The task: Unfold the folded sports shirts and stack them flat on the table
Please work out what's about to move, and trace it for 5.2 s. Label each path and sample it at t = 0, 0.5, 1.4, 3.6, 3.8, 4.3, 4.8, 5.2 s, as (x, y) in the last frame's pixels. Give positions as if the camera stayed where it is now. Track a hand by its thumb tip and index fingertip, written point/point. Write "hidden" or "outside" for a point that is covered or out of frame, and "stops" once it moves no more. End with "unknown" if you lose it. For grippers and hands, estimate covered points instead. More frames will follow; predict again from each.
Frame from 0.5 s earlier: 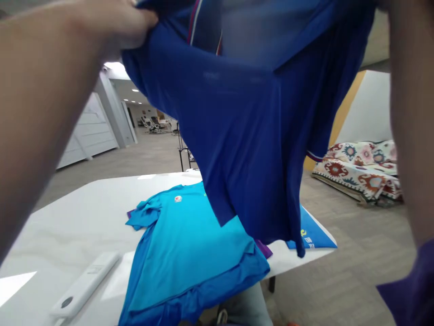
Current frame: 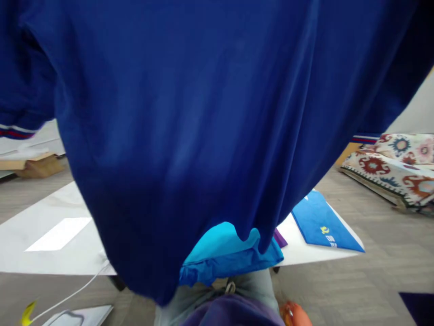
royal blue polo shirt with striped trim: (240, 161) (212, 197) (214, 201) (215, 205) stops
blue Yantai Marathon T-shirt: (324, 224) (324, 224) (324, 224) (301, 212) (302, 231) (311, 216) (255, 223) (202, 230)

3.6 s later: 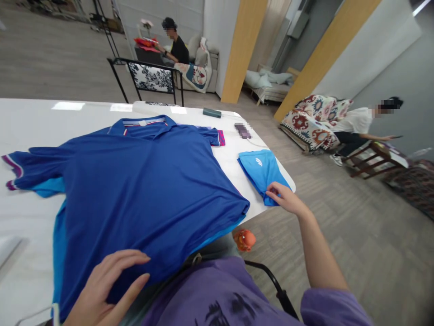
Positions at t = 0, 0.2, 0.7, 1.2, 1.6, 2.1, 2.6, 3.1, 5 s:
blue Yantai Marathon T-shirt: (263, 175) (263, 193) (271, 176) (222, 194) (163, 216) (169, 213) (155, 210) (162, 205) hidden
left hand: (145, 275)/(151, 257) (162, 264)/(166, 248) (201, 234)/(201, 223) (65, 233)/(83, 207) (80, 239)/(80, 225) (109, 245)/(112, 243) (12, 257)/(14, 251) (97, 240)/(101, 238) unknown
right hand: (267, 193)/(268, 195) (270, 194)/(271, 194) (297, 144)/(300, 144) unknown

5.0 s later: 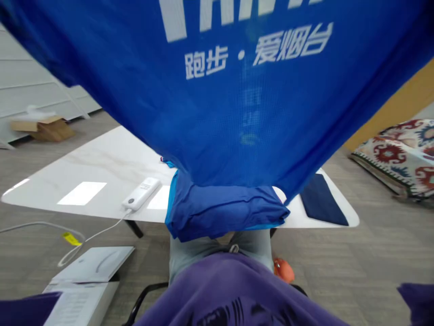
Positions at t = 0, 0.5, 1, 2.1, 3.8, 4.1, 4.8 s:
navy top with paisley shoulders: (322, 199) (322, 199) (322, 199) (317, 194) (310, 102) (273, 101) (230, 178)

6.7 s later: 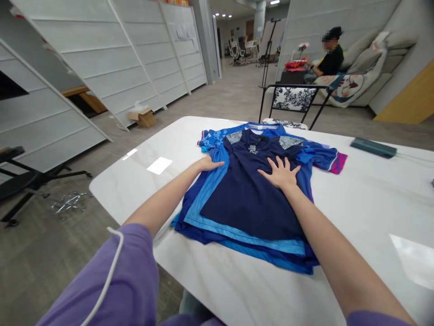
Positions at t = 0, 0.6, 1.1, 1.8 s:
turquoise T-shirt with chest logos: (248, 251) (213, 210) (182, 196) hidden
royal blue polo shirt with striped trim: (217, 238) (211, 208) (191, 199) (155, 185)
blue Yantai Marathon T-shirt: (207, 195) (199, 193) (180, 186) (145, 178)
navy top with paisley shoulders: (254, 186) (226, 168) (191, 161) (176, 159)
purple shirt with pink striped sleeves: (340, 163) (292, 155) (236, 143) (229, 146)
medium blue sports shirt: (292, 266) (236, 226) (202, 205) hidden
right hand: (260, 168)/(269, 158) (231, 152)/(243, 145) (194, 144)/(205, 139) (210, 157)/(212, 153)

